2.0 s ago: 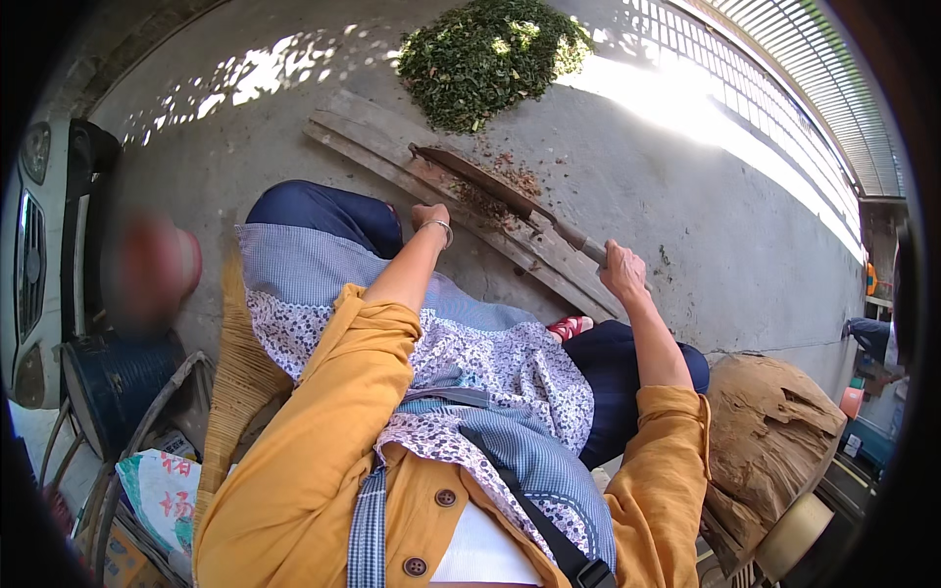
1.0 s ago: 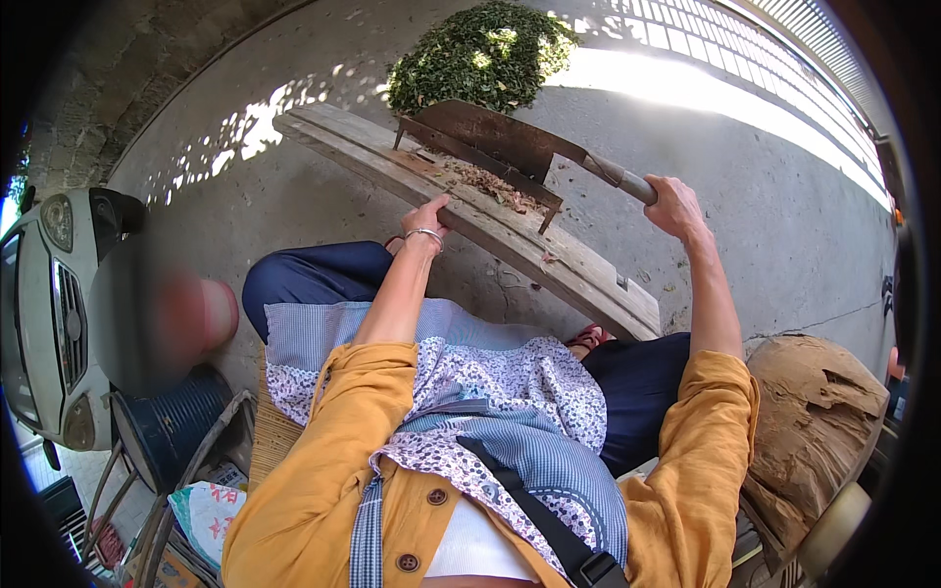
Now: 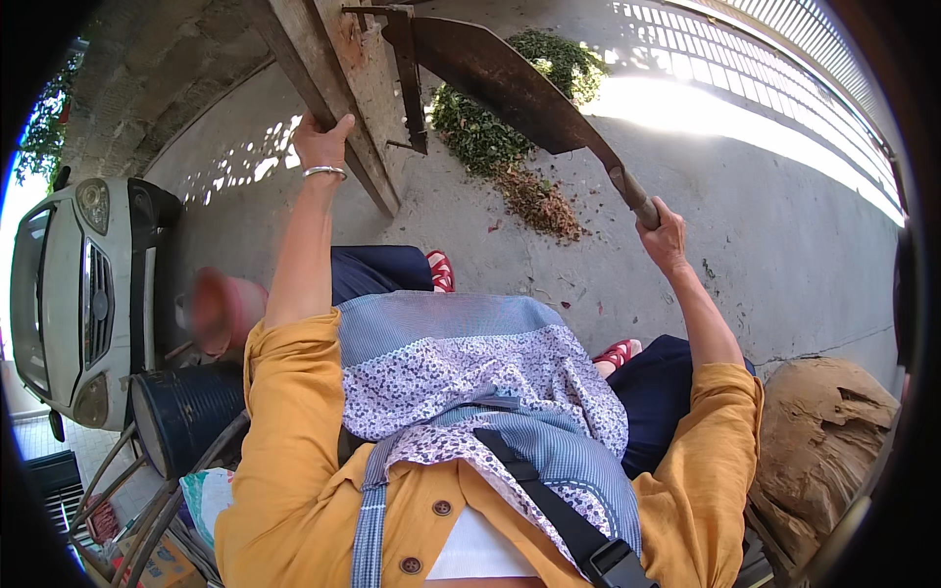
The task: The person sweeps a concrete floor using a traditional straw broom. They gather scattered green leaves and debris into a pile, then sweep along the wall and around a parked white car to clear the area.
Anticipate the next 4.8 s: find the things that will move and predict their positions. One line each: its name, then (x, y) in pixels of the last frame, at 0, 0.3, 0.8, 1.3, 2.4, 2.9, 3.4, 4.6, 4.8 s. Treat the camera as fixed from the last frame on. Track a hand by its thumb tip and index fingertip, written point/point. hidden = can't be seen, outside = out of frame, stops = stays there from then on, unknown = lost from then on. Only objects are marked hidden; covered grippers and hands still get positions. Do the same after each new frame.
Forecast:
fodder chopper with wooden base: (350, 59) (334, 60) (308, 67) (284, 77) (245, 105) (210, 132) (178, 142) (241, 169) (209, 199)
straw broom: (297, 421) (297, 421) (297, 421) (297, 421) (297, 421) (297, 421) (297, 421) (295, 463) (304, 480)
left hand: (346, 114)/(331, 101) (342, 115)/(312, 99) (311, 93)/(276, 99) (278, 115)/(209, 123) (126, 82)/(129, 86) (118, 130)/(119, 136) (116, 165)/(113, 174) (208, 523)/(208, 525) (275, 574)/(256, 572)
right hand: (644, 216)/(648, 206) (644, 206)/(650, 195) (635, 206)/(639, 196) (602, 202)/(606, 189) (423, 214)/(422, 195) (426, 208)/(422, 194) (455, 190)/(452, 171) (272, 166)/(273, 169) (221, 178)/(225, 181)

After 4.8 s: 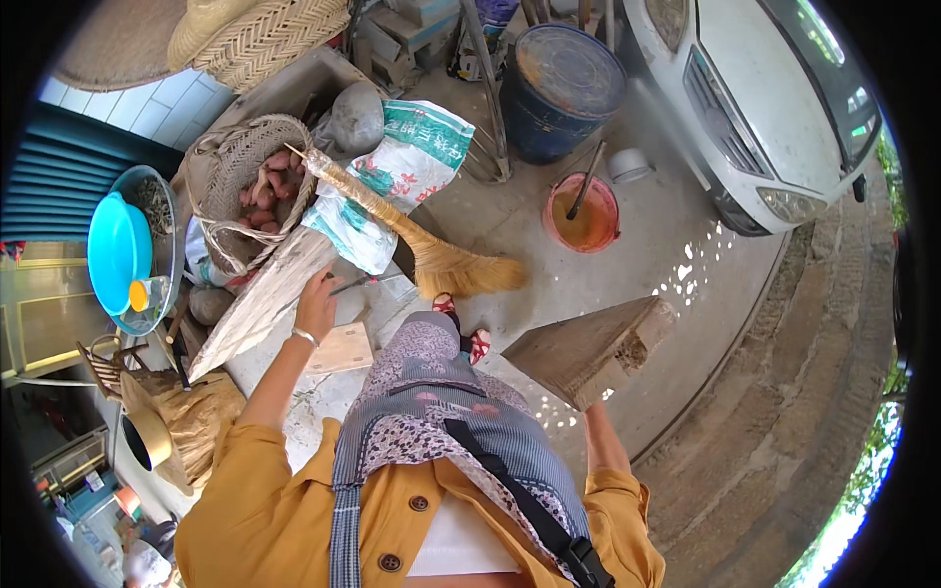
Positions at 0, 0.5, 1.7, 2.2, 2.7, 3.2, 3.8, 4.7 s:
fodder chopper with wooden base: (585, 350) (634, 191) outside outside (397, 3) (392, 0) (397, 7) outside
straw broom: (412, 235) (412, 235) (412, 235) (412, 235) (412, 235) (412, 235) (412, 235) (435, 235)
left hand: (334, 299)/(340, 277) (343, 299)/(334, 267) (376, 229)/(343, 207) (399, 225)/(365, 212) (399, 223)/(364, 215) (409, 230)/(369, 226) (405, 225)/(368, 227) (387, 162)/(357, 169)
right hand: (574, 374)/(576, 369) (633, 222)/(636, 216) (431, 46)/(440, 50) (420, 41)/(422, 42) (404, 23)/(405, 31) (410, 14)/(410, 17) (403, 11)/(403, 11) (405, 157)/(415, 174)

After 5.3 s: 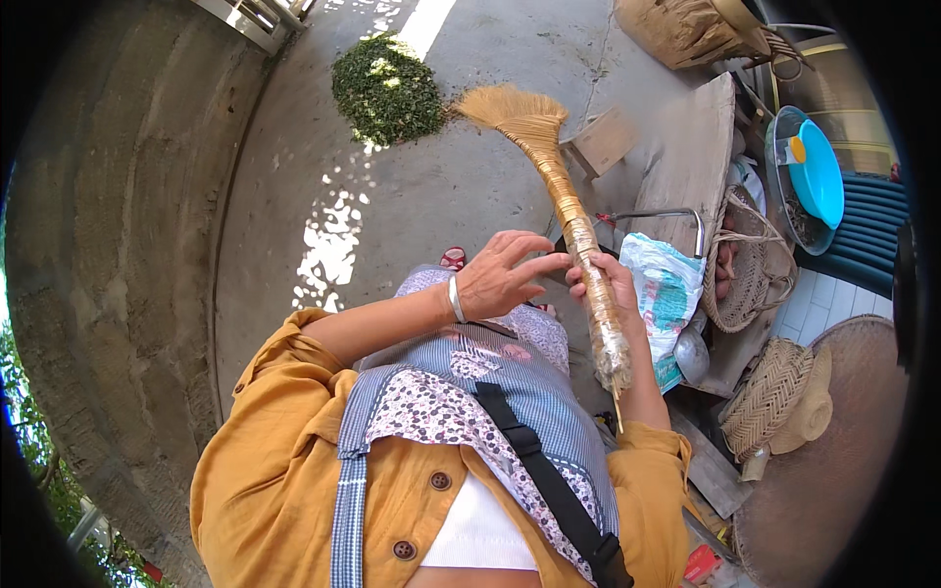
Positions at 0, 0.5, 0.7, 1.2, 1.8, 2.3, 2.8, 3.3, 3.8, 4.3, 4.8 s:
straw broom: (559, 184) (520, 158) (503, 139) (486, 134) (469, 128) (463, 132) (450, 126) (439, 129) (472, 130) (484, 135) (469, 104)
heap of brown plant scraps: (454, 107) (454, 107) (472, 103) (440, 91) (435, 92) (431, 92) stops
left hand: (535, 295)/(562, 263) (366, 286)/(362, 266) (372, 294)/(366, 275) (388, 267)/(380, 245) (363, 265)/(356, 245) (321, 263)/(313, 246) (326, 240)/(320, 223) (362, 225)/(356, 207) (374, 226)/(368, 207) (386, 235)/(378, 216) (371, 245)/(361, 229)
right hand: (592, 253)/(576, 243) (515, 207)/(524, 192) (491, 181)/(503, 174) (495, 166)/(498, 150) (491, 170)/(498, 143) (466, 171)/(471, 156) (446, 163)/(450, 150) (446, 163)/(448, 152) (483, 169)/(482, 152) (498, 170)/(497, 154) (485, 139)/(484, 124)

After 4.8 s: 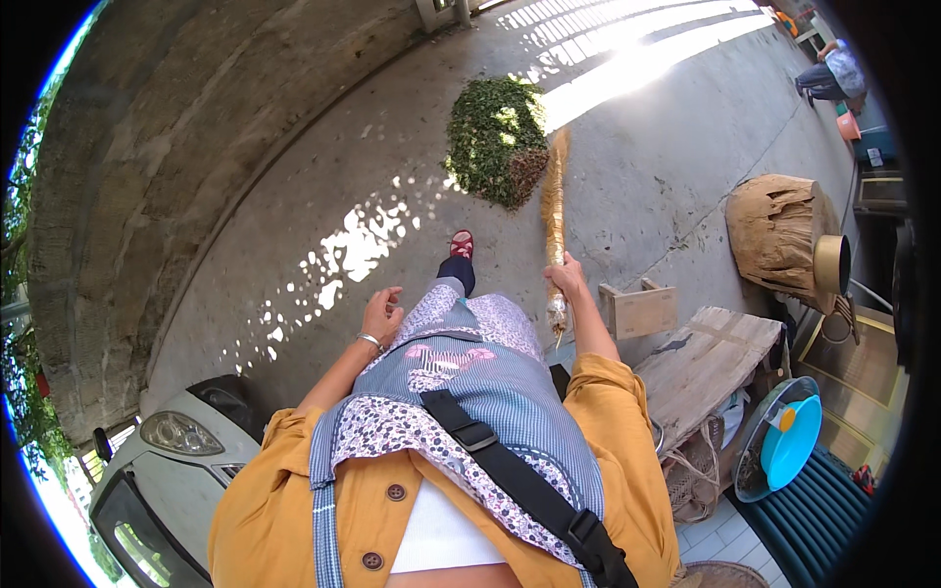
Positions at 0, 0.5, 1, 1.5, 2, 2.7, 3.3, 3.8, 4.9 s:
straw broom: (554, 220) (565, 180) (574, 146) (588, 94) (593, 86) (590, 109) (559, 159) (514, 194) (437, 134)
left hand: (399, 309)/(400, 290) (388, 248)/(388, 231) (400, 225)/(397, 210) (483, 227)/(473, 212) (489, 248)/(472, 235) (481, 233)/(465, 220) (374, 210)/(371, 199) (439, 205)/(441, 210) (368, 168)/(379, 167)
right hand: (547, 273)/(555, 256) (562, 232)/(569, 219) (579, 185)/(586, 169) (609, 137)/(608, 120) (636, 128)/(626, 111) (618, 146)/(615, 133) (563, 207)/(578, 194) (490, 219)/(505, 215) (389, 169)/(413, 174)

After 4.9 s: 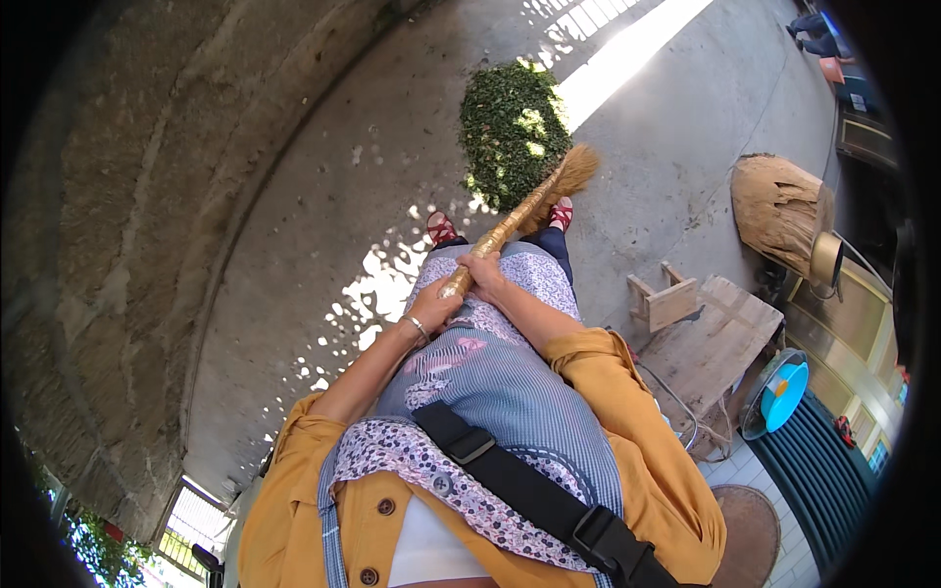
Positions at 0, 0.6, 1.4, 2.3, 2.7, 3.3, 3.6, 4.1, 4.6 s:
straw broom: (515, 218) (468, 192) (451, 204) (594, 139) (620, 149) (597, 155) (581, 154) (539, 189) (593, 181)
pile of chopped green leaves: (513, 132) (495, 119) (464, 115) (474, 113) (474, 117) (465, 121) stops
left hand: (460, 298)/(461, 279) (418, 305)/(411, 276) (358, 341)/(356, 302) (576, 220)/(570, 202) (648, 244)/(622, 224) (619, 248)/(604, 234) (601, 252)/(589, 238) (586, 282)/(564, 264) (623, 302)/(602, 277)
right hand: (458, 260)/(481, 252) (412, 255)/(435, 242) (366, 270)/(409, 262) (547, 177)/(567, 170) (599, 205)/(604, 184) (577, 212)/(583, 196) (561, 216)/(564, 198) (530, 243)/(528, 219) (591, 237)/(589, 217)

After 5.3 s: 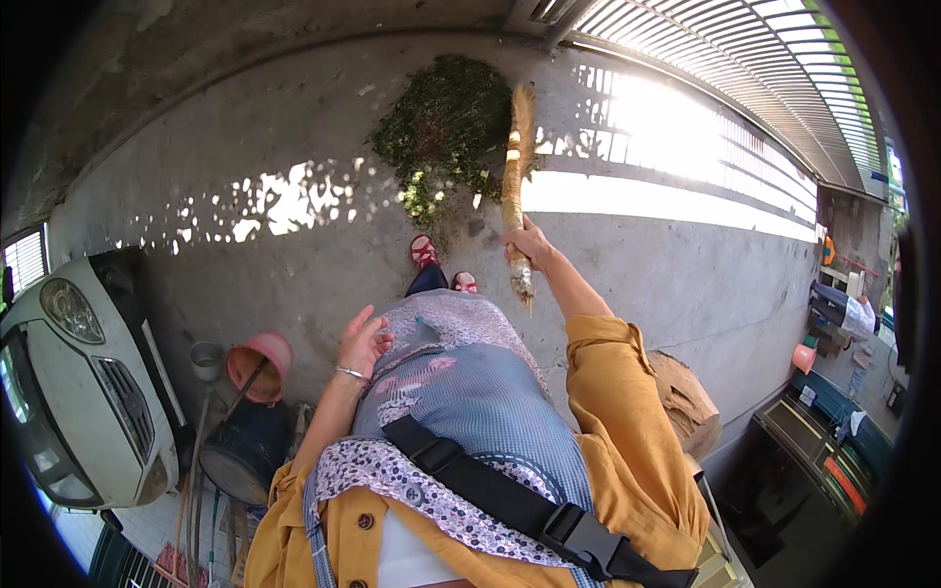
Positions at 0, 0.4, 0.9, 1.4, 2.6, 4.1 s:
straw broom: (512, 188) (555, 200) (555, 226) (543, 236) (386, 199) (341, 230)
pile of chopped green leaves: (445, 125) (454, 127) (462, 148) (448, 163) (389, 121) (406, 86)
left hand: (376, 319)/(369, 307) (380, 318)/(367, 303) (398, 356)/(384, 338) (388, 367)/(371, 349) (227, 276)/(227, 261) (220, 88)/(236, 79)
right hand: (507, 241)/(514, 223) (546, 259)/(560, 231) (558, 289)/(560, 262) (559, 309)/(560, 277) (359, 249)/(373, 238) (278, 237)/(313, 255)

